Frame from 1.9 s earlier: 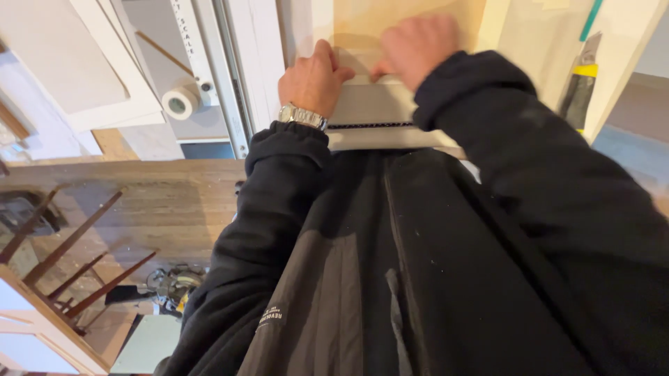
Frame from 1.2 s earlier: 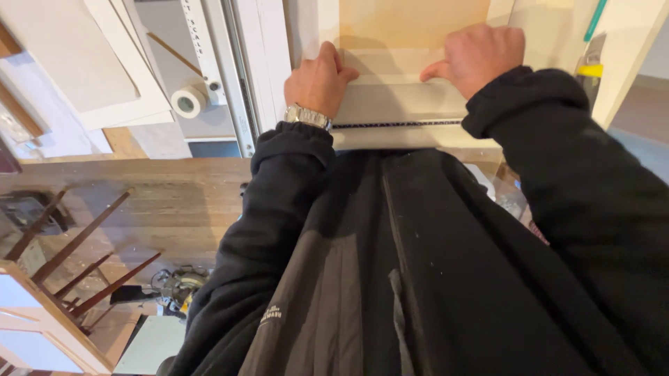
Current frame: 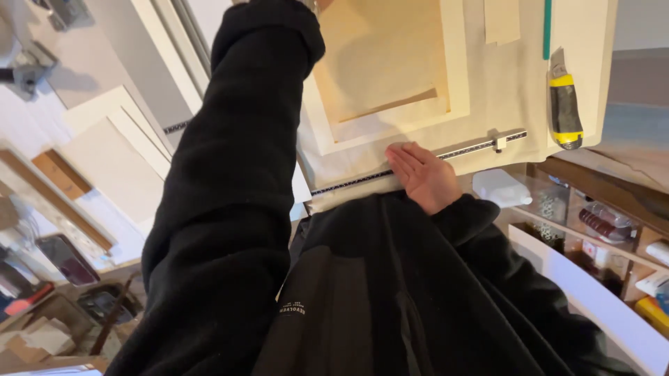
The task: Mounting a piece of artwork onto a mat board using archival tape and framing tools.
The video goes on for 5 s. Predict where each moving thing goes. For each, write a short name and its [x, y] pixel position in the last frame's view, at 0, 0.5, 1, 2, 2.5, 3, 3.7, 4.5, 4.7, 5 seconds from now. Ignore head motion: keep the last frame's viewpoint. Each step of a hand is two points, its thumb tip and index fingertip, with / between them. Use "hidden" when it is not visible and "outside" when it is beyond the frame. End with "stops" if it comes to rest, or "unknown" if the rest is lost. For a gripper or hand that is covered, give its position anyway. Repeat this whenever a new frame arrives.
cream mat board with artwork: hidden [389, 66] [408, 51] [409, 32] stops
cream paper strip: [502, 21] [502, 21] [502, 21] [502, 21] hidden hidden [437, 45] [451, 66] [433, 69] [424, 74]
cream paper strip: hidden hidden hidden hidden hidden hidden [435, 32] [333, 54] [272, 64] [301, 112]
right hand: [420, 147]/[401, 147] [421, 145]/[416, 137] [540, 64]/[545, 46] outside unknown

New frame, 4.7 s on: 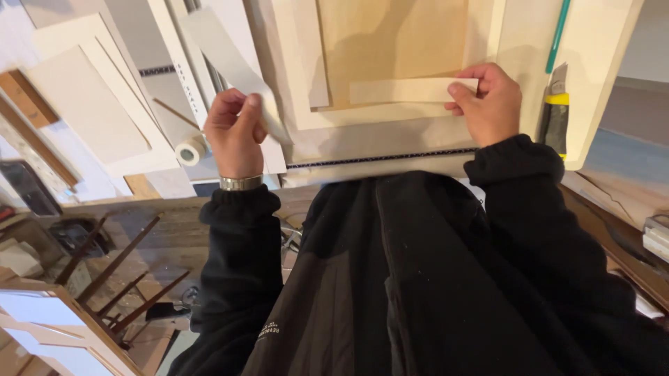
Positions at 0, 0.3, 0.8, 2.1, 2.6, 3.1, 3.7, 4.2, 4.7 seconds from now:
white tape roll: [190, 151] [190, 151] [190, 151] [190, 151] [190, 151] [190, 151] [190, 151] [190, 151] [200, 161]
cream paper strip: [413, 90] [401, 96] [399, 95] [389, 98] [386, 101] [384, 101] [369, 119] stops
cream paper strip: [236, 75] [265, 126] [362, 161] [359, 144] [359, 144] [359, 144] [391, 174] hidden hidden
left hand: [253, 98]/[248, 100] [268, 136]/[267, 134] [368, 167]/[367, 149] [361, 153]/[342, 108] [359, 154]/[341, 109] [358, 154]/[340, 108] [378, 189]/[381, 163] [268, 138]/[262, 125] [211, 182]/[196, 174]
right hand: [455, 85]/[461, 78] [438, 88]/[445, 81] [440, 89]/[447, 77] [445, 88]/[451, 82] [450, 113]/[456, 94] [434, 133]/[441, 97] [389, 185]/[385, 154] unknown

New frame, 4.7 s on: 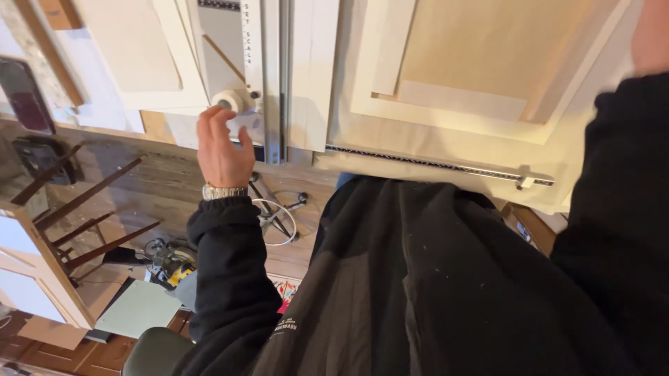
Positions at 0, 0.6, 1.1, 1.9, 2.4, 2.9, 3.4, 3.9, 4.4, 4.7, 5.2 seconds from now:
white tape roll: [229, 102] [319, 131] [344, 169] [361, 180] [378, 170] [411, 175] [397, 172] [386, 173] [380, 171] stops
yellow and black utility knife: [588, 158] [588, 158] [588, 158] [588, 158] [588, 158] [588, 158] [588, 158] [588, 158] [581, 145] [508, 175] [427, 168]
left hand: [240, 126]/[230, 113] [311, 143]/[306, 126] [342, 175]/[339, 160] [367, 180]/[370, 171] [388, 163]/[398, 149] [397, 182]/[419, 150] [390, 182]/[405, 162] [392, 170]/[396, 160] [387, 159]/[400, 126] [388, 160]/[401, 119] [391, 160]/[403, 120]
right hand: [628, 41]/[630, 33] [390, 157]/[399, 113] [359, 180]/[373, 163] [400, 158]/[408, 156] [472, 127]/[490, 115] [458, 136]/[436, 135] [427, 153]/[427, 153] [476, 136]/[492, 114] [564, 159]/[587, 150] [501, 167]/[511, 151] [427, 176]/[427, 149]

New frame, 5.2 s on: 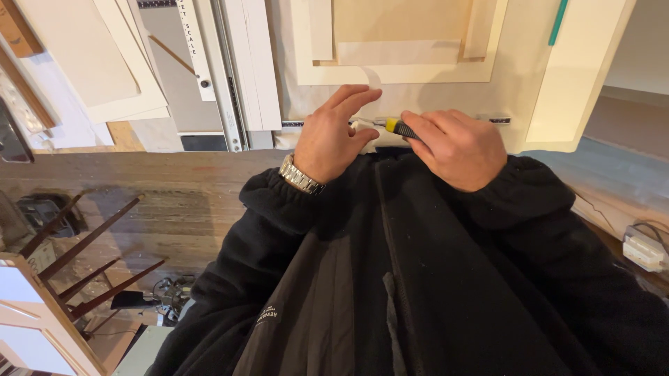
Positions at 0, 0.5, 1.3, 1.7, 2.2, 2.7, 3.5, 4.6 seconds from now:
white tape roll: [363, 136] [300, 121] [188, 98] stops
yellow and black utility knife: [408, 129] [489, 112] [593, 95] stops
piece of translucent tape: [361, 107] [372, 123] [390, 149] [395, 142] [379, 142] hidden hidden [381, 127]
left hand: [374, 134]/[378, 92] [311, 114]/[306, 74] [386, 164]/[387, 139] [382, 154]/[387, 133] [373, 145]/[373, 135] [371, 123]/[359, 98] [361, 110]/[347, 81] [385, 128]/[386, 99]
right hand: [412, 144]/[406, 115] [484, 116]/[492, 103] [426, 150]/[429, 95] [406, 154]/[410, 143] [421, 121]/[431, 90] [452, 105]/[460, 76] [448, 110]/[456, 79] [409, 129]/[386, 129]

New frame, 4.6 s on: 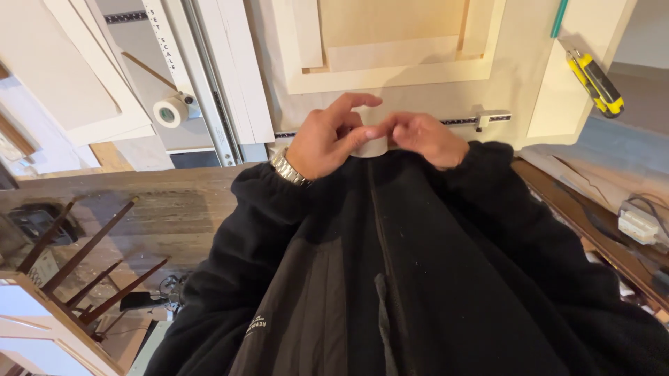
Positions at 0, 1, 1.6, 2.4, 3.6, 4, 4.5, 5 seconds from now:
cream mat board with artwork: [389, 35] [389, 35] [389, 35] [389, 35] [389, 35] [389, 35] [389, 35] [409, 20]
cream paper strip: [392, 54] [392, 54] [392, 54] [392, 54] [392, 54] [392, 54] [392, 54] [410, 49]
piece of translucent tape: [370, 131] [378, 102] [380, 67] [380, 62] [369, 73] [376, 70] hidden hidden
left hand: [374, 133]/[374, 101] [355, 98]/[349, 102] [361, 63]/[347, 71] [360, 55]/[346, 63] [341, 77]/[322, 92] [342, 77]/[320, 94] outside outside
right hand: [399, 131]/[375, 130] [401, 97]/[407, 99] [401, 61]/[411, 65] [399, 54]/[413, 61] [359, 70]/[378, 40] [408, 69]/[439, 35] [410, 102]/[395, 108] [419, 100]/[413, 89]

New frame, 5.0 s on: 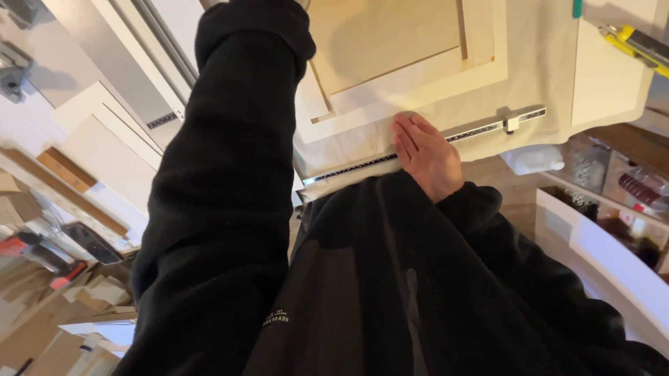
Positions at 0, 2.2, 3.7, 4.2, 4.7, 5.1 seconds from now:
cream mat board with artwork: [392, 50] [436, 39] stops
cream paper strip: hidden outside [442, 57] stops
left hand: outside [491, 105]/[495, 93] [387, 70]/[373, 68] [453, 127]/[423, 80] [438, 128]/[423, 81] [443, 135]/[424, 82]
right hand: [418, 128]/[412, 116] outside [491, 42]/[502, 20] [492, 42]/[505, 20] stops

